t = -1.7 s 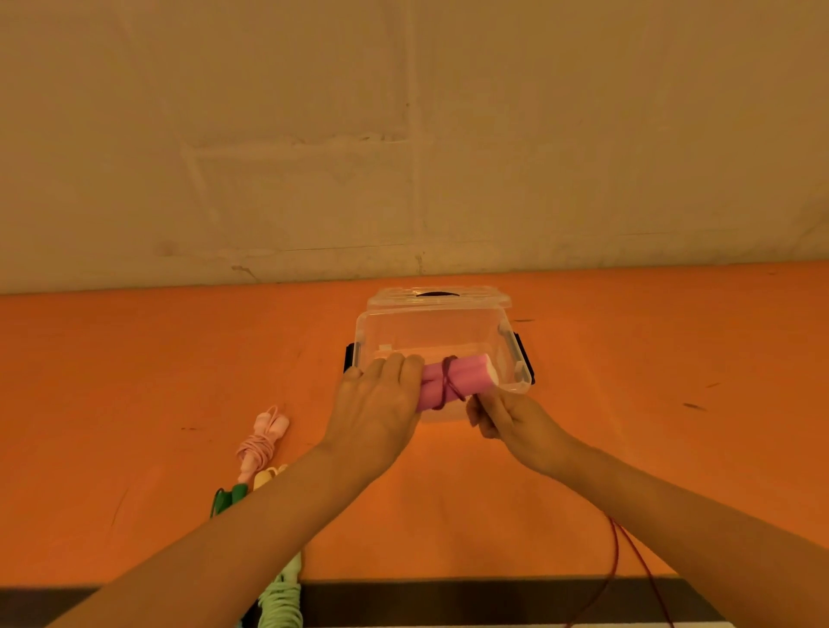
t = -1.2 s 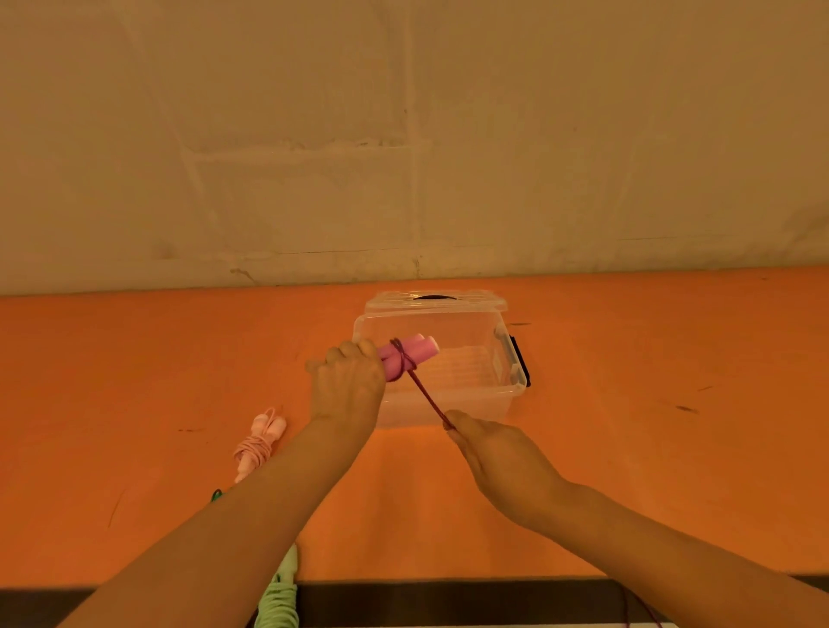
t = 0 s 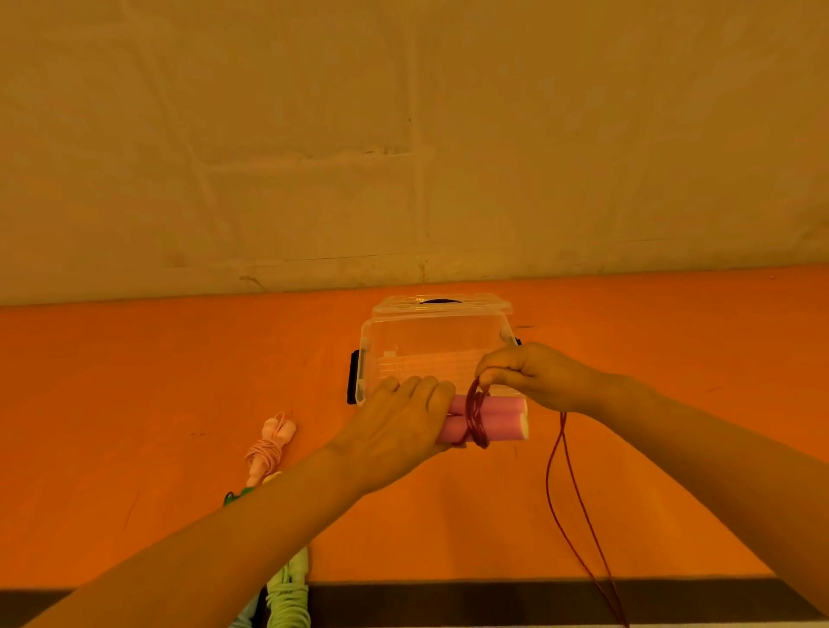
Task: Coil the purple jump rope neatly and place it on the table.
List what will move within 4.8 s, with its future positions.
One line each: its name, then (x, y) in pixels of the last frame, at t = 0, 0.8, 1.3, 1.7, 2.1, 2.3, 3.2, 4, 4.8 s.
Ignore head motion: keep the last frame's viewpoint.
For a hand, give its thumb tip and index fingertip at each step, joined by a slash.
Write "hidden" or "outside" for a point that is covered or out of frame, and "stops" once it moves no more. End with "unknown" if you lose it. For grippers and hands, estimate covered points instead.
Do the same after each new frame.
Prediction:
purple jump rope with pink handles: (473, 418) (472, 440) (476, 437) (456, 392) (430, 375) (427, 372) (478, 427) (426, 352) (398, 306)
left hand: (464, 440)/(445, 397) (472, 461)/(447, 417) (478, 468)/(454, 410) (465, 429)/(438, 372) (428, 414)/(401, 371) (425, 413)/(400, 369) (454, 440)/(455, 393) (423, 371)/(416, 321) (414, 324)/(379, 321)
right hand: (478, 377)/(476, 391) (470, 397)/(469, 415) (470, 396)/(471, 415) (480, 399)/(479, 429) (469, 447)/(451, 417) (474, 446)/(459, 432) (463, 366)/(477, 361) (488, 363)/(485, 371) (478, 369)/(470, 358)

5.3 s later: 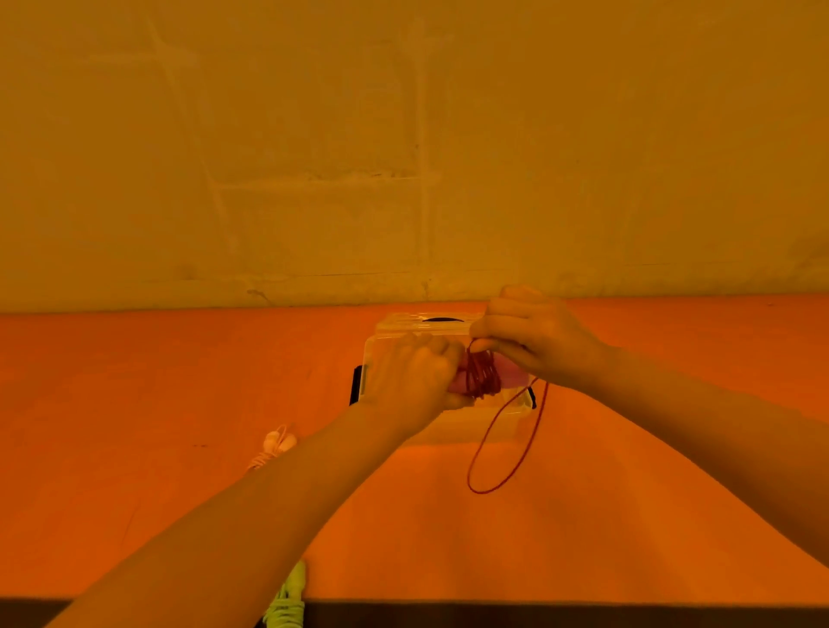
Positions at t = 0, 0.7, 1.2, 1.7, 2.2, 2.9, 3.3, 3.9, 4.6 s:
purple jump rope with pink handles: (478, 373) (479, 403) (478, 412) (446, 350) (420, 287) (419, 322) (473, 343) (495, 382) (438, 295)
left hand: (476, 393)/(459, 343) (470, 421)/(470, 364) (451, 434)/(468, 373) (433, 377)/(431, 316) (423, 319)/(397, 280) (414, 345)/(401, 295) (456, 366)/(455, 311) (469, 385)/(476, 344) (439, 334)/(419, 265)
right hand: (473, 336)/(468, 328) (485, 334)/(476, 336) (498, 334)/(488, 333) (507, 344)/(483, 319) (467, 374)/(442, 341) (462, 344)/(450, 337) (465, 298)/(457, 299) (493, 311)/(483, 309) (495, 317)/(480, 308)

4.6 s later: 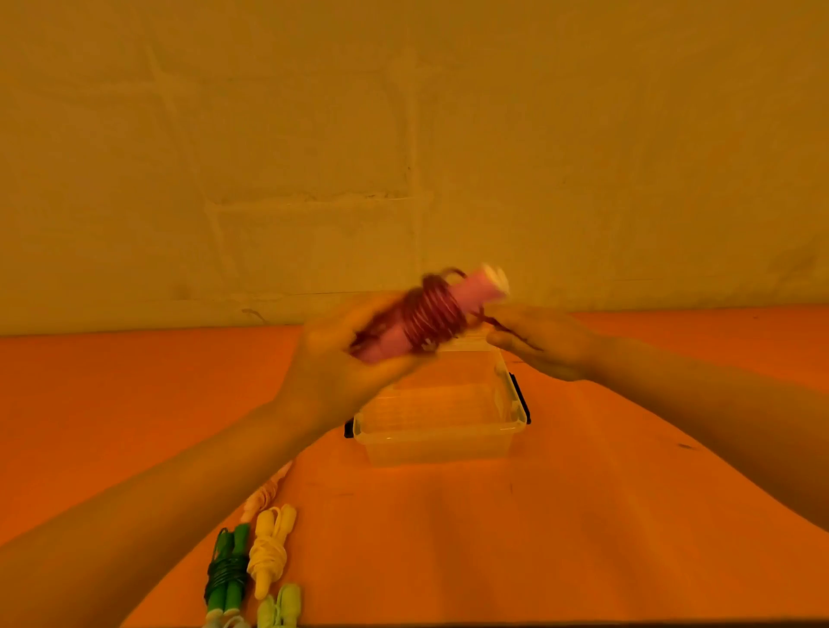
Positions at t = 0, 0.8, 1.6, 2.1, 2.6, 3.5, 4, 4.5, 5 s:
purple jump rope with pink handles: (430, 315) (405, 282) (470, 366) (430, 349) (407, 302) (385, 287) (393, 306) (452, 384) (462, 384)
left hand: (430, 353)/(411, 288) (395, 304)/(376, 278) (445, 369)/(448, 330) (414, 370)/(416, 317) (406, 335)/(385, 292) (386, 315)/(356, 288) (373, 342)/(352, 313) (420, 400)/(423, 365) (430, 408)/(434, 361)
right hand: (484, 335)/(470, 326) (471, 364)/(464, 355) (461, 296)/(465, 298) (481, 293)/(486, 299) (462, 317)/(452, 313) (433, 358)/(428, 342) (432, 339)/(434, 329) (427, 336)/(439, 328) (428, 345)/(443, 345)

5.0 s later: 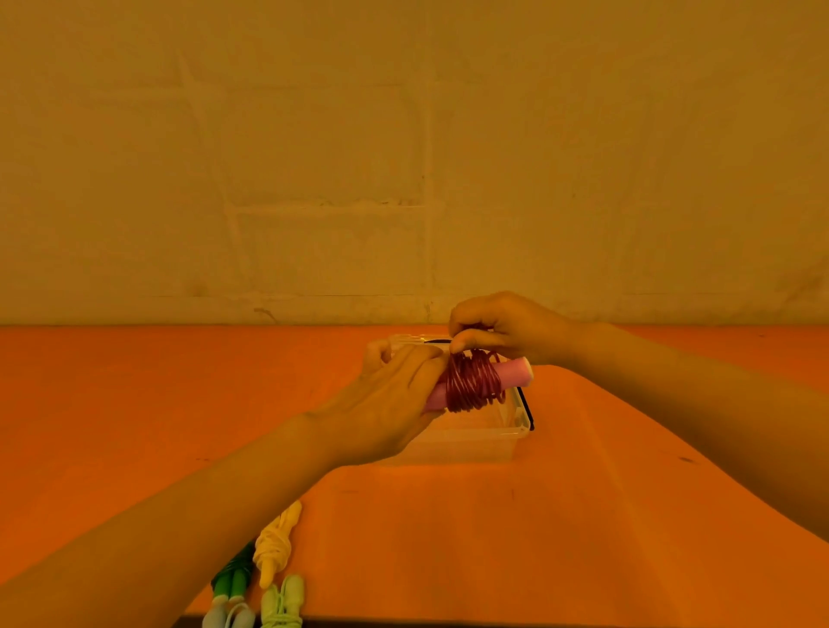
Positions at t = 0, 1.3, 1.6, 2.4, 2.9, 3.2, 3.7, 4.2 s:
purple jump rope with pink handles: (471, 382) (449, 387) (452, 392) (448, 424) (459, 425) (459, 423) (450, 421) (438, 432)
left hand: (441, 403)/(446, 360) (451, 413)/(453, 408) (438, 414)/(446, 391) (444, 431)/(453, 381) (427, 442)/(432, 413) (421, 447)/(431, 397) (432, 451)/(431, 398) (442, 429)/(444, 399)
right hand: (441, 343)/(454, 345) (444, 415)/(454, 385) (449, 423)/(454, 392) (445, 440)/(465, 415) (451, 454)/(442, 407) (443, 462)/(450, 400) (436, 456)/(450, 392) (440, 448)/(435, 404)

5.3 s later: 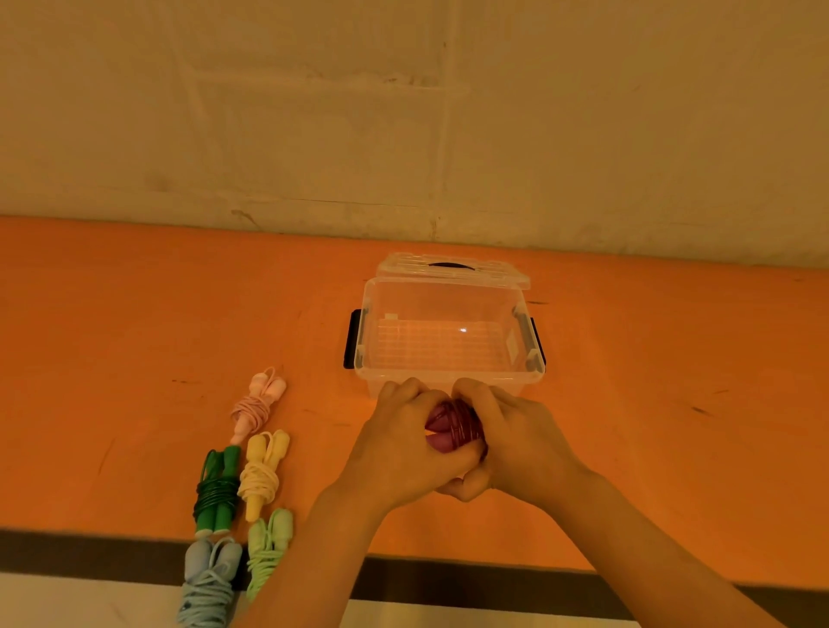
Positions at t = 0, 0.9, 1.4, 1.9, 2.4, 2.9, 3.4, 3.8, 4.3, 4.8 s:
purple jump rope with pink handles: (452, 425) (463, 415) (463, 415) (467, 406) (476, 393) (475, 379) (469, 380) (465, 382) (460, 396) (446, 400)
left hand: (489, 449)/(469, 403) (458, 400)/(446, 407) (446, 396)/(447, 385) (442, 389)/(453, 373) (468, 396)/(461, 398) (471, 377)/(481, 387) (469, 376)/(469, 397) (462, 383)/(457, 398) (451, 388)/(446, 401) (450, 395)/(449, 410)
right hand: (442, 492)/(449, 397) (435, 463)/(436, 385) (446, 432)/(436, 369) (463, 398)/(456, 363) (473, 383)/(471, 347) (474, 372)/(477, 338) (469, 380)/(471, 342) (462, 384)/(465, 345) (456, 398)/(458, 359) (465, 398)/(453, 360)

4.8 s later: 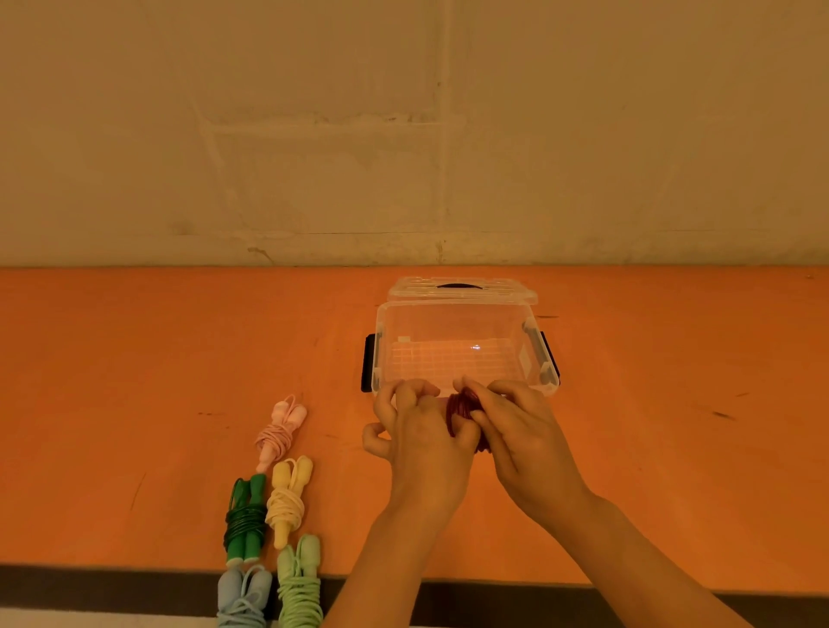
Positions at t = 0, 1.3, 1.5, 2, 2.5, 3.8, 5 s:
purple jump rope with pink handles: (462, 413) (460, 400) (458, 404) (448, 403) (450, 410) (451, 430) (445, 430)
left hand: (466, 408)/(466, 422) (466, 389)/(462, 403) (465, 392)/(461, 408) (449, 398)/(450, 406) (445, 408)/(448, 412) (427, 411)/(437, 403) (424, 422)/(435, 416)
right hand: (480, 410)/(466, 375) (475, 378)/(452, 383) (470, 383)/(462, 365) (467, 400)/(450, 362) (468, 411)/(454, 378) (434, 455)/(435, 388) (430, 459)/(424, 391)

